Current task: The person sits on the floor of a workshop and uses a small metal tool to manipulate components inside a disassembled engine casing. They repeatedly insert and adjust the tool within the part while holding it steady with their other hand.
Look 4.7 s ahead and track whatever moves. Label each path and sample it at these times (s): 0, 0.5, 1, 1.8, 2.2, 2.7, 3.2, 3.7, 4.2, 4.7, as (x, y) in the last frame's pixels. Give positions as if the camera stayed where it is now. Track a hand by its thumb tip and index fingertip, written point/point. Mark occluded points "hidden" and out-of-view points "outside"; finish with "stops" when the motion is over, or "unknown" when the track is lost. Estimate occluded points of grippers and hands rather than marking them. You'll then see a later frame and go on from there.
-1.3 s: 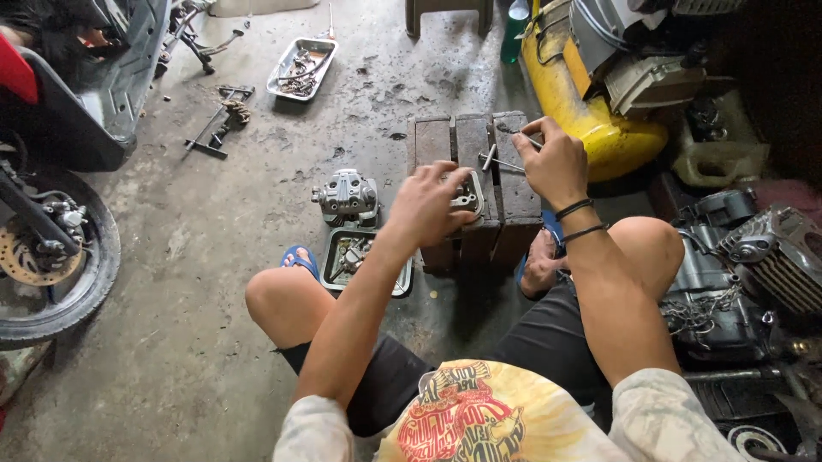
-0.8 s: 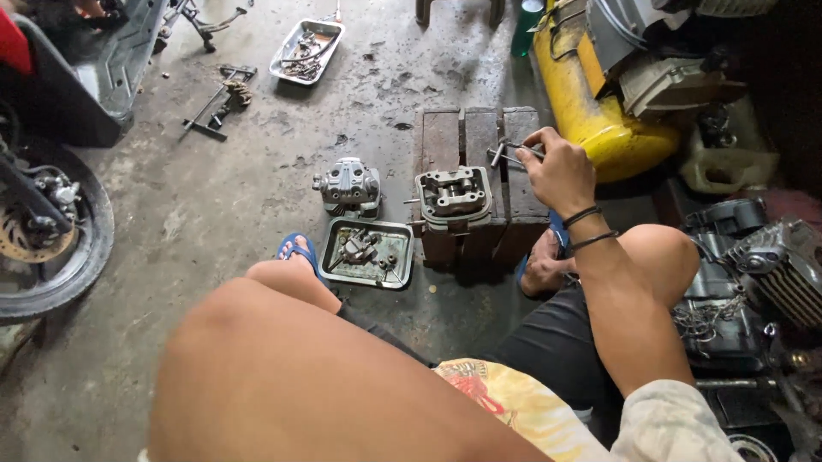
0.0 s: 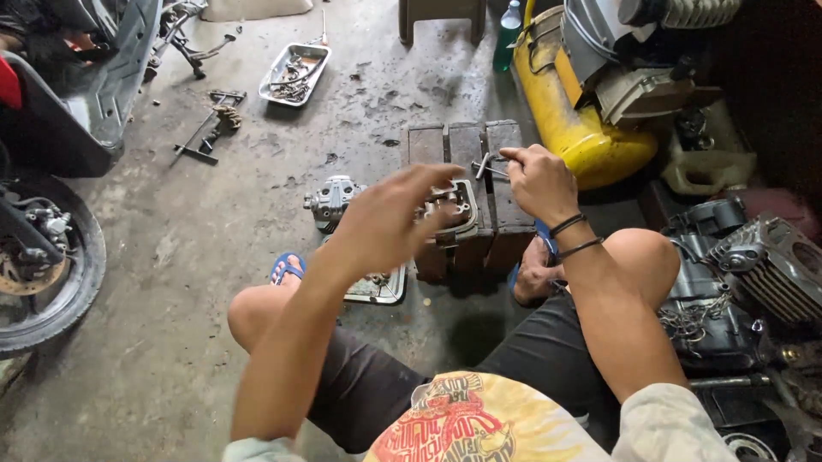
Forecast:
silver cylinder head with exposed rocker arms: (447, 210) (444, 209) (445, 209) (451, 218) (452, 231) stops
small thin metal tool: (502, 159) (496, 161) (487, 164) (495, 173) (485, 219) (476, 219) (475, 216) (481, 214) (479, 210) hidden
left hand: (454, 214)/(465, 170) (440, 241)/(416, 177) (439, 252)/(418, 183) (448, 255)/(441, 204) (449, 268)/(442, 226) stops
right hand: (511, 162)/(502, 153) (490, 165)/(491, 159) (491, 171)/(487, 158) (503, 168)/(507, 163) (488, 226)/(492, 217) (481, 228)/(486, 221) (476, 224)/(481, 215) (483, 220)/(487, 210) (484, 216)/(492, 208) (480, 228)/(485, 222)

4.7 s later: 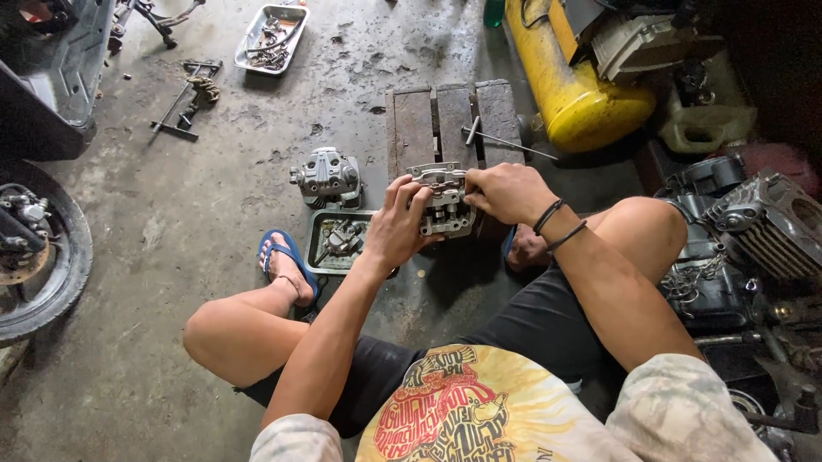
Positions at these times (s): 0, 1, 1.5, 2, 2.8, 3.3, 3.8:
right hand: (470, 198)/(475, 191) (466, 184)/(473, 177) (467, 174)/(476, 167) (467, 191)/(473, 184) (461, 184)/(465, 177) (468, 186)/(472, 176) (471, 189)/(474, 178)

